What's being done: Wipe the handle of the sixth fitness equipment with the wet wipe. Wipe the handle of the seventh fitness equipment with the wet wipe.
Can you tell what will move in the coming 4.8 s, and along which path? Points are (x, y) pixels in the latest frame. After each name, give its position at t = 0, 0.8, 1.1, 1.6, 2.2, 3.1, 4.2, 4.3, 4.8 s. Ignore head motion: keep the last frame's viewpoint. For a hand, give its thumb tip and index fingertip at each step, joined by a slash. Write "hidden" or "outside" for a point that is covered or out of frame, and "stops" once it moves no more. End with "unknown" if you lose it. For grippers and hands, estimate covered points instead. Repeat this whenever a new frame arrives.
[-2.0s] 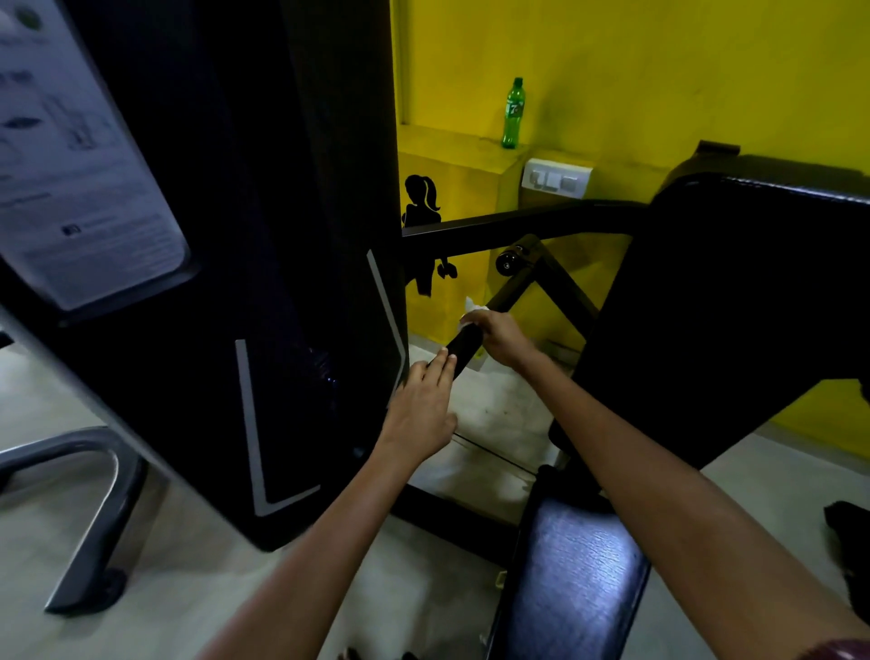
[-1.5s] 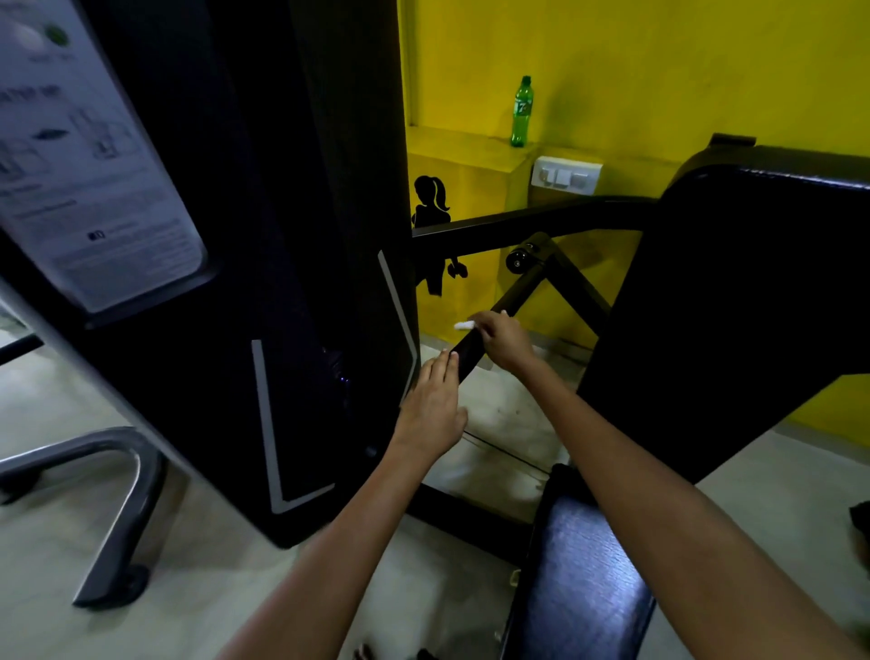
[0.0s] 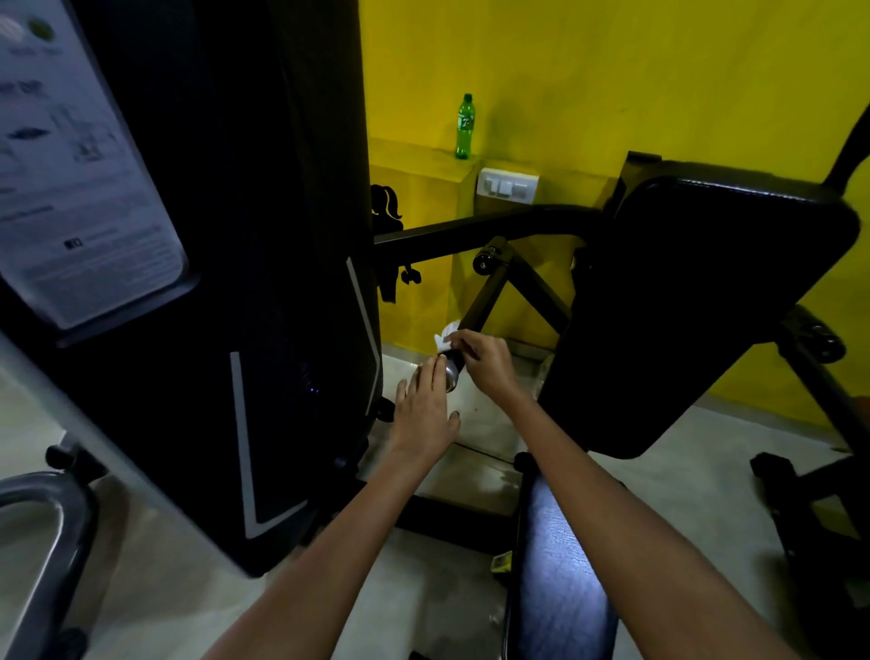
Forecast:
white wet wipe: (447, 336) (452, 356) (442, 394) (273, 505) outside outside outside outside outside
left hand: (457, 402)/(439, 347) (450, 379)/(436, 360) (436, 391)/(423, 369) (270, 486)/(266, 485) outside unknown
right hand: (462, 347)/(449, 340) (460, 364)/(446, 360) (451, 378)/(433, 380) (279, 486)/(275, 491) outside outside outside outside outside

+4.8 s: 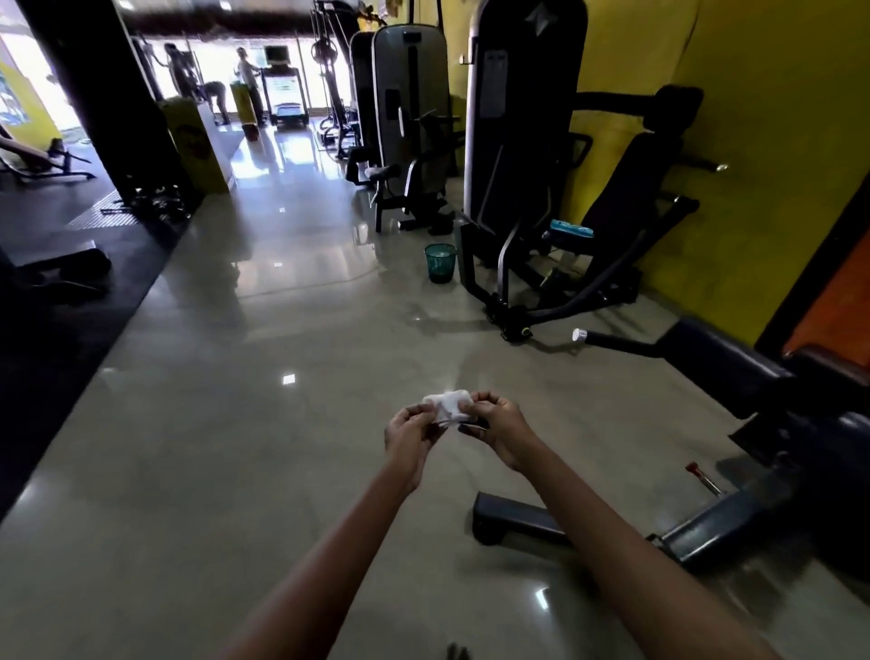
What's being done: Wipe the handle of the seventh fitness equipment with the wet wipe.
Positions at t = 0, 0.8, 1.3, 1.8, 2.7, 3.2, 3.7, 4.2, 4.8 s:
white wet wipe: (450, 407) (425, 250) (477, 227) (560, 192) (668, 166) (705, 166) (728, 160) (716, 163) (721, 163)
left hand: (433, 417)/(432, 413) (423, 253)/(426, 250) (476, 225)/(480, 226) (556, 194)/(556, 189) (666, 165)/(663, 165) (688, 167)/(687, 163) (683, 167)/(688, 154) stops
right hand: (460, 406)/(470, 404) (427, 252)/(430, 245) (476, 220)/(479, 222) (562, 193)/(563, 192) (668, 164)/(669, 163) (707, 166)/(708, 163) (728, 159)/(732, 159) (711, 164)/(716, 163) (722, 162)/(725, 161)

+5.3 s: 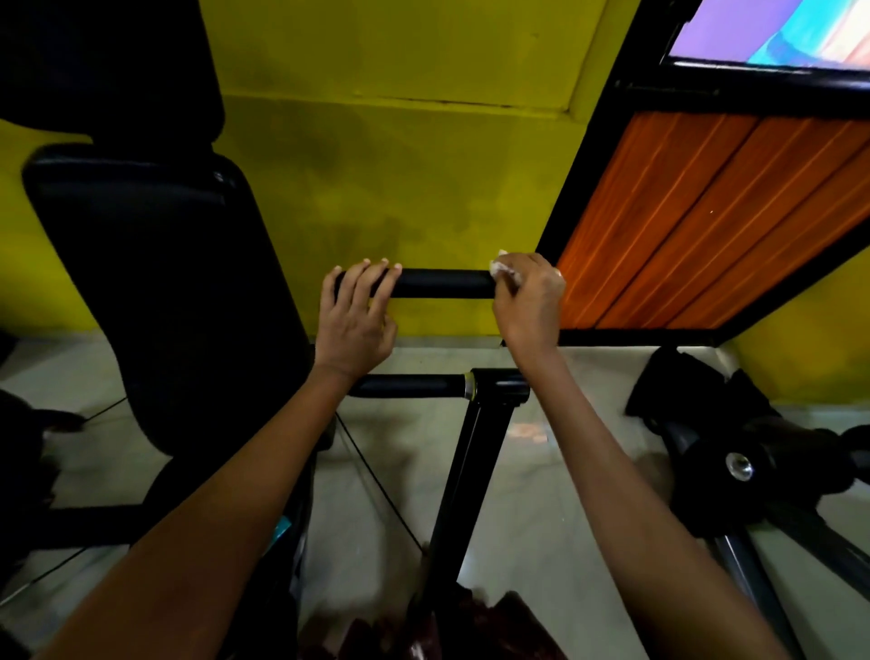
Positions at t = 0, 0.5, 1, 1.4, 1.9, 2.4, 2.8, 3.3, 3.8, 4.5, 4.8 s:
white wet wipe: (504, 268) (515, 275) (520, 275) (516, 274) (403, 269) (313, 314) (329, 364) (358, 374) (391, 377) (458, 374) (464, 373)
left hand: (382, 310)/(390, 262) (342, 311)/(363, 257) (352, 315)/(356, 258) (351, 316)/(352, 257) (347, 353)/(326, 319) (288, 330)/(317, 317) (294, 319)/(324, 318) (301, 326)/(324, 319) (351, 350)/(330, 340) (353, 366)/(307, 320) (389, 383)/(386, 345)
right hand: (502, 270)/(497, 266) (515, 269)/(509, 267) (520, 266)/(519, 255) (516, 267)/(515, 256) (402, 261)/(400, 251) (327, 325)/(321, 319) (351, 372)/(336, 368) (367, 367)/(362, 369) (413, 379)/(408, 376) (475, 391)/(460, 380) (465, 383)/(457, 378)

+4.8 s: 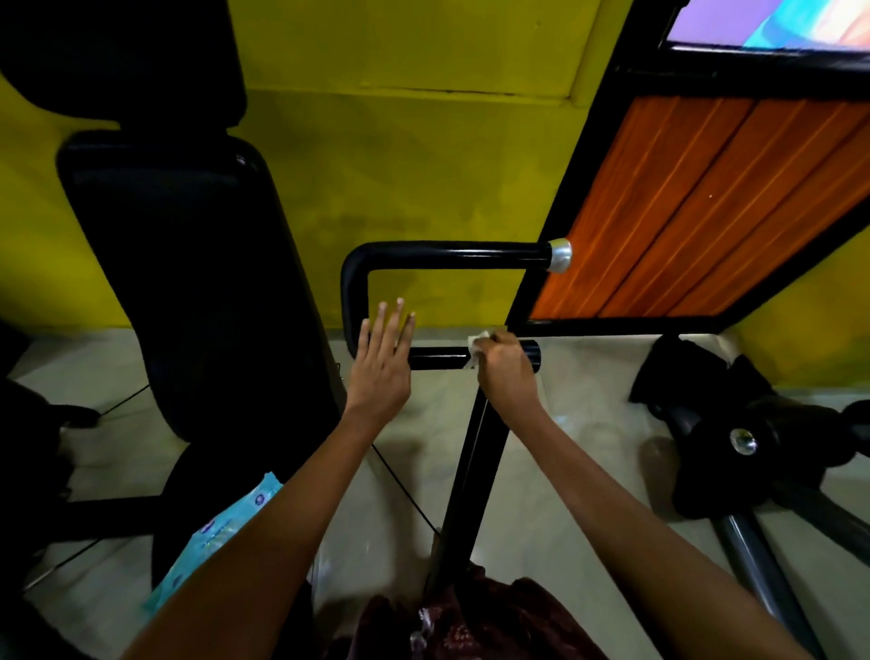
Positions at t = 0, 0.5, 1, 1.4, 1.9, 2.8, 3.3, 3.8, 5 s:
white wet wipe: (477, 346) (584, 275) (562, 247) (565, 251) (568, 266) (546, 237) (462, 232) (395, 237) (365, 250)
left hand: (406, 356)/(401, 320) (454, 310)/(446, 273) (476, 292)/(461, 242) (472, 286)/(464, 243) (477, 277)/(464, 241) (475, 279)/(467, 242) (403, 303)/(385, 247) (374, 313)/(335, 253) (368, 370)/(347, 328)
right hand: (478, 355)/(471, 352) (588, 281)/(592, 269) (564, 246)/(560, 234) (567, 253)/(563, 245) (570, 278)/(562, 263) (543, 248)/(535, 231) (459, 248)/(449, 231) (418, 249)/(400, 236) (397, 252)/(377, 256)

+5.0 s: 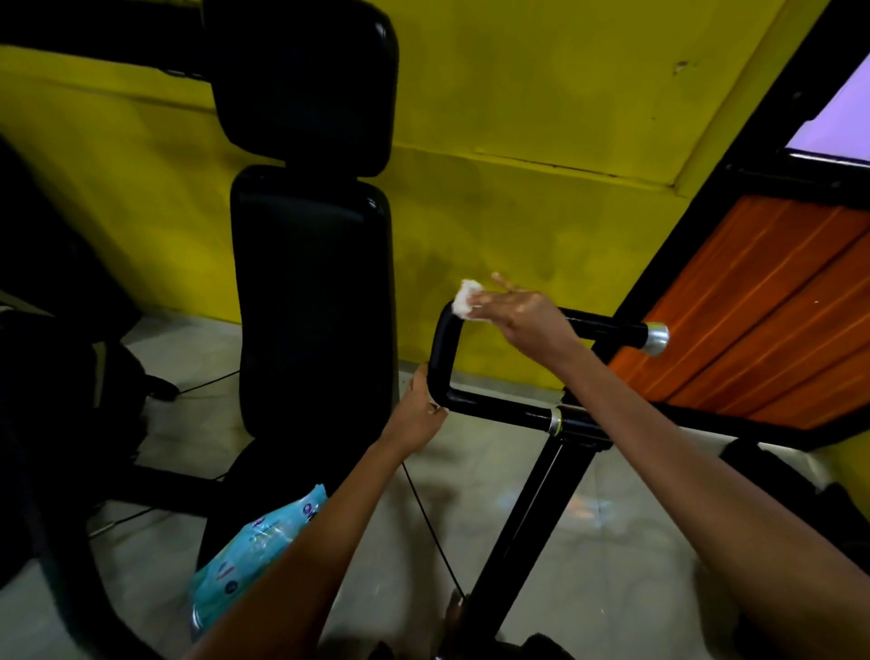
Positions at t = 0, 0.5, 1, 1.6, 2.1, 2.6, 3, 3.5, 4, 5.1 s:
white wet wipe: (468, 299) (468, 295) (440, 378) (561, 356) (620, 354) (580, 348) (520, 336) (486, 327) (547, 341) (499, 391)
left hand: (441, 409)/(429, 365) (433, 418)/(425, 366) (422, 418)/(424, 367) (484, 358)/(444, 299) (451, 366)/(452, 293) (450, 368)/(457, 294) (454, 364)/(451, 294) (447, 368)/(445, 300) stops
right hand: (497, 307)/(477, 307) (479, 308)/(463, 302) (457, 396)/(440, 390) (566, 365)/(565, 350) (610, 356)/(618, 350) (561, 347)/(571, 341) (512, 335)/(519, 326) (485, 332)/(486, 322) (540, 342)/(552, 338) (502, 393)/(495, 392)

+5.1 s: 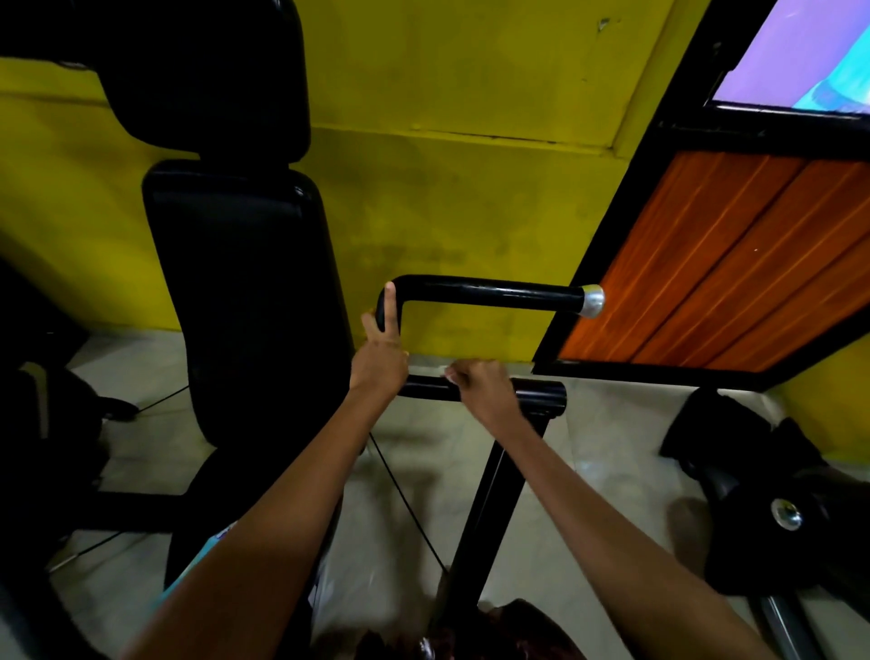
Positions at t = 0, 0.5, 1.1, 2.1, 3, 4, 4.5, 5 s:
white wet wipe: (450, 370) (444, 367) (443, 371) (417, 377) (468, 407) (408, 403) (496, 407) (500, 378)
left hand: (394, 349)/(379, 283) (397, 350)/(378, 283) (401, 347)/(381, 283) (412, 323)/(386, 280) (418, 330)/(386, 280) (403, 338)/(384, 282) stops
right hand: (453, 371)/(447, 371) (458, 388)/(442, 378) (470, 391)/(450, 379) (431, 391)/(416, 388) (462, 409)/(466, 402) (409, 406)/(411, 391) (488, 421)/(487, 409) (501, 415)/(490, 400)

